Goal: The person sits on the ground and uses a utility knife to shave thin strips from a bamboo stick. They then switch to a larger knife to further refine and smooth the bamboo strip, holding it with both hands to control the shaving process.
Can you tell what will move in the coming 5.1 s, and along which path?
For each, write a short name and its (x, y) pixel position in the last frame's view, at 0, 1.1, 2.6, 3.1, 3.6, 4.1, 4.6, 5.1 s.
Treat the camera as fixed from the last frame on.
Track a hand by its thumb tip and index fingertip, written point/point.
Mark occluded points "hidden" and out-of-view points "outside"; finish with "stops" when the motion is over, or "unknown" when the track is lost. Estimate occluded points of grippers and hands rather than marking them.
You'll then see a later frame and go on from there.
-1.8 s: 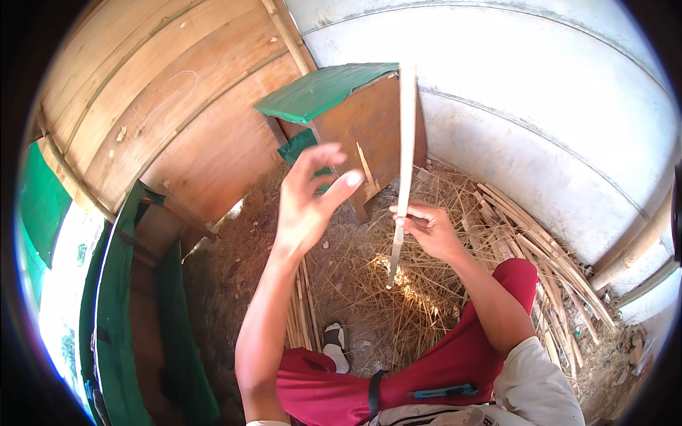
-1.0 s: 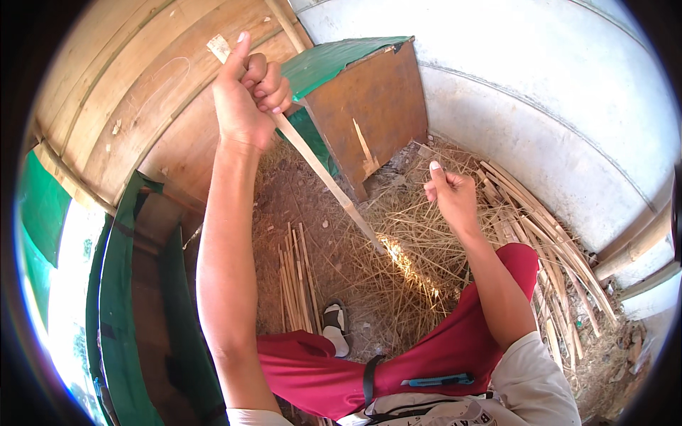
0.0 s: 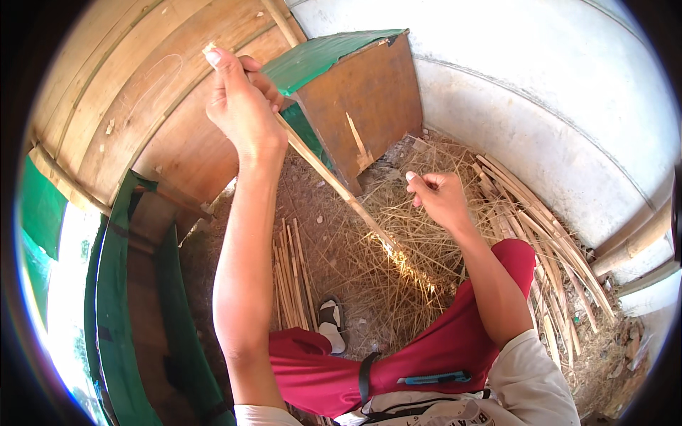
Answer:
long bamboo strip: (315, 163) (318, 180) (308, 182) (316, 175) (310, 178) (307, 164) (304, 159) (314, 165)
large dark-bladed knife: hidden hidden hidden hidden hidden hidden (514, 369) (583, 280)
left hand: (212, 51)/(255, 75) (247, 86)/(288, 110) (241, 83)/(284, 102) (258, 71)/(294, 95) (238, 81)/(273, 101) (244, 79)/(274, 88) (251, 77)/(270, 84) (260, 79)/(281, 98)
right hand: (409, 175)/(411, 191) (402, 206)/(408, 210) (502, 363)/(510, 360) (493, 366)/(497, 369) (498, 372)/(497, 376) (503, 377)/(505, 379) (515, 370)/(519, 378) (577, 316)/(571, 326)

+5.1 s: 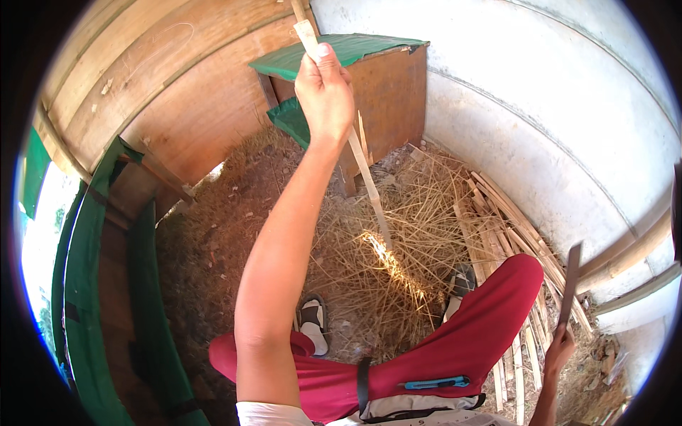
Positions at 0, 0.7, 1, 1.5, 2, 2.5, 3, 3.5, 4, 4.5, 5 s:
long bamboo strip: (356, 147) (391, 165) (394, 171) (378, 166) (370, 171) (376, 174) (380, 168) (384, 168) (377, 168) (378, 171) (372, 167)
large dark-bladed knife: (569, 293) (406, 194) (405, 171) (395, 193) (391, 170) (394, 204) (398, 202) (399, 190) (396, 179) (400, 172) (395, 175)
left hand: (323, 45)/(335, 71) (367, 43)/(376, 74) (373, 44)/(381, 77) (344, 44)/(361, 80) (333, 52)/(351, 84) (343, 46)/(363, 81) (348, 39)/(364, 77) (363, 46)/(373, 82) (352, 48)/(363, 84) (354, 49)/(366, 83) (345, 47)/(358, 83)
right hand: (564, 325)/(556, 335) (414, 215)/(421, 225) (411, 195)/(417, 209) (402, 205)/(410, 218) (391, 198)/(401, 212) (397, 218)/(405, 231) (403, 217)/(408, 228) (404, 212)/(411, 228) (406, 205)/(413, 219) stops

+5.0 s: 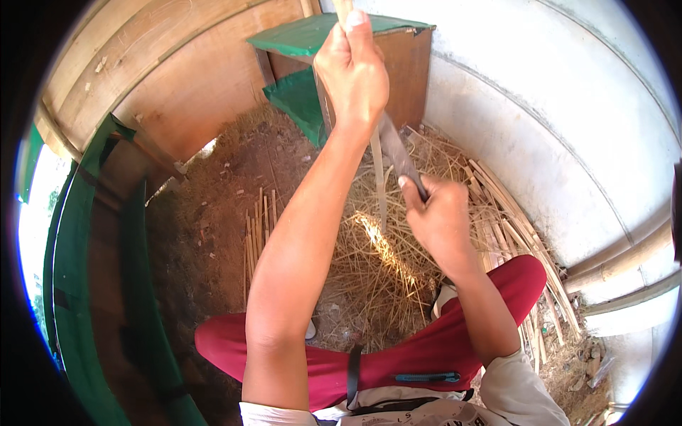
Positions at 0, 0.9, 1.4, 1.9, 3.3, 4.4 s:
long bamboo strip: (375, 143) (384, 125) (396, 130) (386, 126) (400, 119) (402, 121)
large dark-bladed knife: (397, 154) (396, 190) (415, 135) (394, 209) (403, 222) (396, 194)
left hand: (354, 13)/(366, 53) (368, 4)/(375, 41) (393, 2)/(403, 41) (374, 3)/(388, 36) (394, 3)/(400, 41) (397, 4)/(404, 42)
right hand: (407, 184)/(418, 202) (409, 218)/(413, 225) (421, 158)/(430, 180) (396, 224)/(405, 234) (405, 206)/(404, 234) (405, 217)/(415, 233)

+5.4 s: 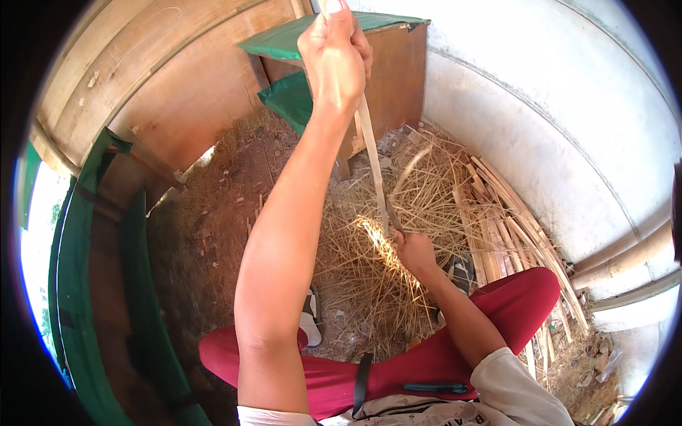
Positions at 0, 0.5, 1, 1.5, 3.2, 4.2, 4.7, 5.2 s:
long bamboo strip: (367, 128) (357, 130) (346, 126) (351, 132) (330, 130) (340, 132) (341, 129) (352, 128)
large dark-bladed knife: (392, 215) (388, 189) (386, 214) (384, 185) (381, 208) (402, 257) stops
left hand: outside/(345, 37) (316, 2)/(332, 35) (294, 7)/(312, 38) outside/(320, 30) (274, 16)/(297, 42) (284, 7)/(310, 38) (288, 12)/(310, 45) (310, 5)/(331, 39)
right hand: (397, 231)/(404, 241) (396, 216)/(407, 231) (396, 243)/(403, 257) (393, 228)/(400, 239) (393, 240)/(404, 249) (413, 271)/(421, 278) (418, 272)/(423, 276) (424, 267)/(429, 278)

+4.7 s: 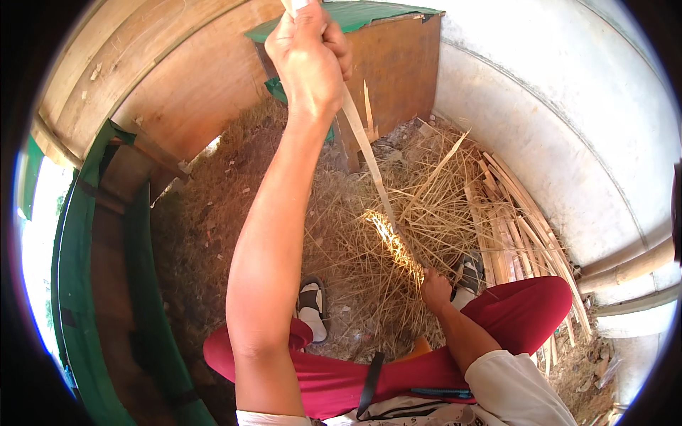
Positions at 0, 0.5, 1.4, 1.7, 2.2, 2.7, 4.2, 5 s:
long bamboo strip: (356, 126) (368, 125) (390, 116) (387, 130) (382, 119) (368, 136) (299, 144) (240, 233)
large dark-bladed knife: (410, 253) (413, 251) (411, 229) (403, 211) (407, 241) (398, 207) (407, 231) (447, 236)
left hand: outside/(323, 33) outside/(347, 27) outside/(370, 25) outside/(356, 15) outside/(352, 21) outside/(333, 20) (161, 17)/(175, 58) (97, 300)/(110, 305)
right hand: (426, 271)/(430, 275) (432, 266)/(436, 277) (425, 245)/(431, 258) (417, 260)/(420, 270) (416, 265)/(417, 283) (415, 261)/(417, 271) (414, 257)/(414, 279) (488, 257)/(501, 268)

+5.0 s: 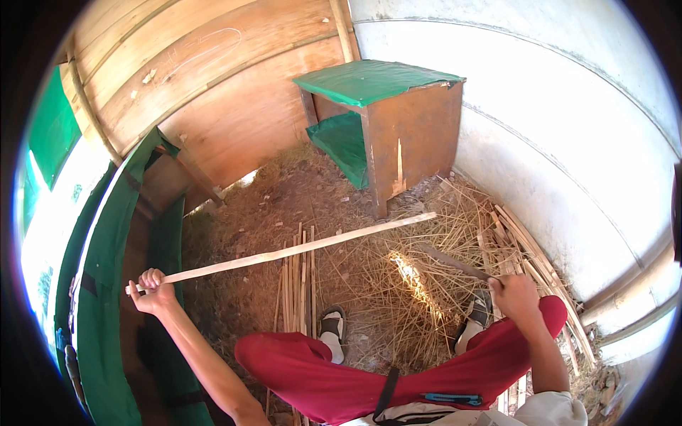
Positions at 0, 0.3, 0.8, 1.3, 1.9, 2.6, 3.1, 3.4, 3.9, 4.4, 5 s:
long bamboo strip: (286, 252) (310, 250) (303, 224) (334, 242) (327, 241) (374, 252) (412, 224) (440, 215) (397, 231) (379, 241) (386, 265)
large dark-bladed knife: (460, 265) (524, 255) (518, 378) hidden hidden hidden hidden hidden hidden hidden hidden
blue utility knife: (452, 398) (452, 398) (452, 398) (452, 398) (442, 390) (451, 232) (471, 204) (470, 209) (474, 213) (478, 208) (418, 280)
left hand: (129, 279)/(142, 288) (152, 290)/(163, 295) (165, 293)/(168, 298) (177, 298)/(179, 305) (202, 301)/(208, 302) (230, 294)/(237, 298) (376, 333)/(367, 312) (377, 265)/(365, 254) (353, 308)/(354, 329) (344, 326)/(342, 343) (365, 318)/(371, 336)
right hand: (493, 280)/(504, 290) (557, 289)/(553, 309) (524, 376)/(514, 391) (509, 398)/(510, 402) (443, 392)/(452, 385) (433, 226)/(430, 231) (454, 202)/(449, 205) (451, 208)/(446, 212) (477, 202)/(452, 210) (474, 206)/(461, 209) (413, 279)/(417, 279)

